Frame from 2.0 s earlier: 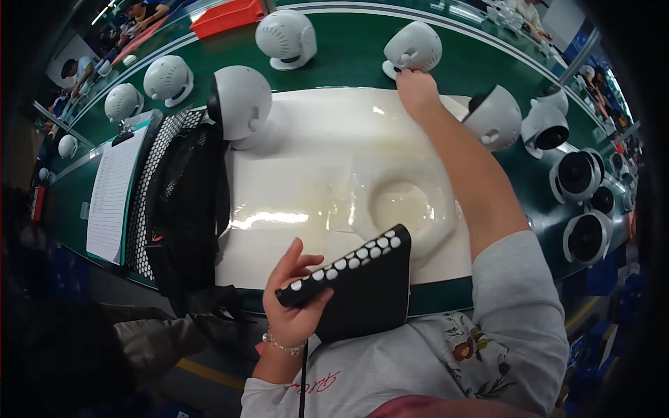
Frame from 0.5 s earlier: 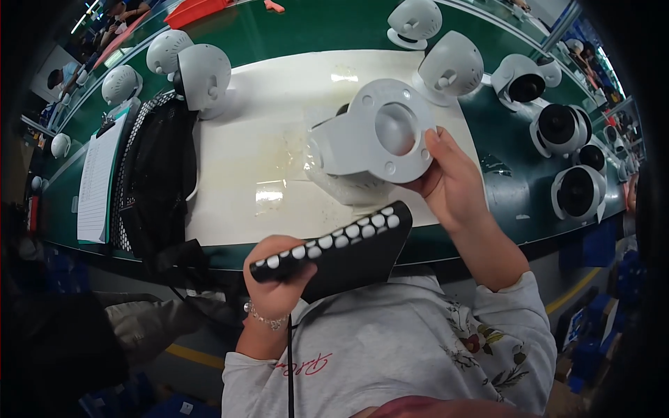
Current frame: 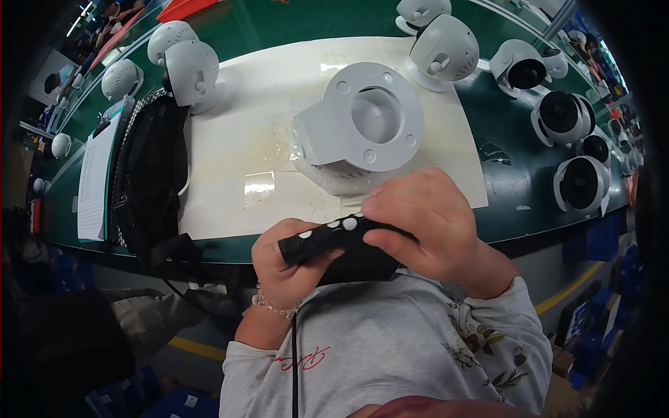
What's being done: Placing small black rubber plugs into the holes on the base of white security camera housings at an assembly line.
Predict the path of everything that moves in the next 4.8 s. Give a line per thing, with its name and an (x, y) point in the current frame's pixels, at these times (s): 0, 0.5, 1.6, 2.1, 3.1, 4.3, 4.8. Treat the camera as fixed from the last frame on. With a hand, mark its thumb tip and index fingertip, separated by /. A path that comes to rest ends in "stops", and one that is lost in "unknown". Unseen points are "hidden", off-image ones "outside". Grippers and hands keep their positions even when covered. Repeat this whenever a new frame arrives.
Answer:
black sheet of rubber plugs: (350, 249) (342, 249) (383, 231) (381, 228) (375, 236) stops
left hand: (339, 249)/(327, 235) (351, 247)/(340, 233) (364, 223)/(353, 207) (358, 223)/(352, 195) (359, 219)/(355, 200) (356, 214)/(348, 202) (352, 213)/(346, 195)
right hand: (376, 237)/(375, 216) (368, 239)/(372, 234) (410, 79)/(429, 5) (412, 106)/(410, 38) (391, 156)/(388, 137) (417, 151)/(421, 141) (422, 165)/(430, 133)

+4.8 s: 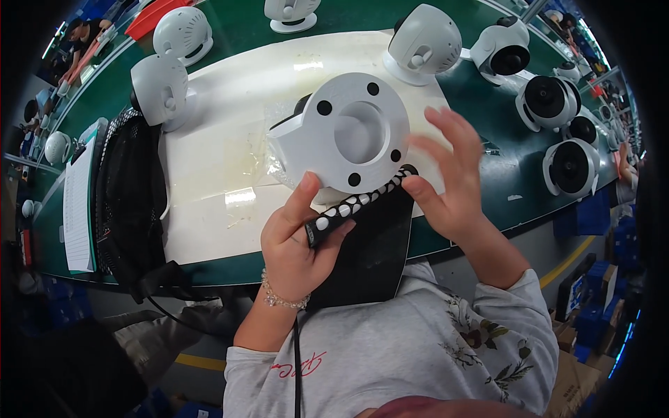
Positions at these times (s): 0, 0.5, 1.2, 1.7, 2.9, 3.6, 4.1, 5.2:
black sheet of rubber plugs: (366, 242) (329, 243) (329, 241) (337, 245) (332, 246) (323, 252) (336, 249) (340, 261)
white camera housing: (341, 134) (274, 55) (273, 6) (273, 6) (273, 6) (407, 47) (474, 75) (474, 75)
white camera housing: (292, 10) (292, 10) (292, 10) outside (331, 126) stops
white camera housing: (423, 43) (423, 43) (423, 43) (423, 43) (423, 43) (468, 57) (520, 91) (520, 91)
left hand: (340, 223)/(331, 207) (304, 242)/(291, 229) (305, 261)/(292, 246) (309, 258)/(295, 245) (300, 253)/(290, 231) (293, 250)/(275, 229) (305, 255)/(288, 243) (313, 261)/(304, 252)
right hand: (410, 169)/(416, 135) (309, 59)/(302, 40) (306, 45)/(313, 41) (338, 1)/outside (276, 49)/(276, 34) (402, 103)/(396, 83) (443, 203)/(449, 158) (379, 240)/(388, 209)

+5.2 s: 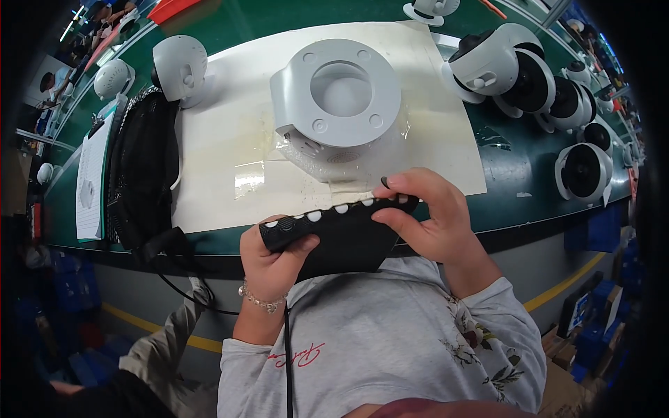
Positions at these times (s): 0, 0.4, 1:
right hand: (379, 218)/(388, 183) (387, 212)/(399, 160) (406, 144)/(444, 61)

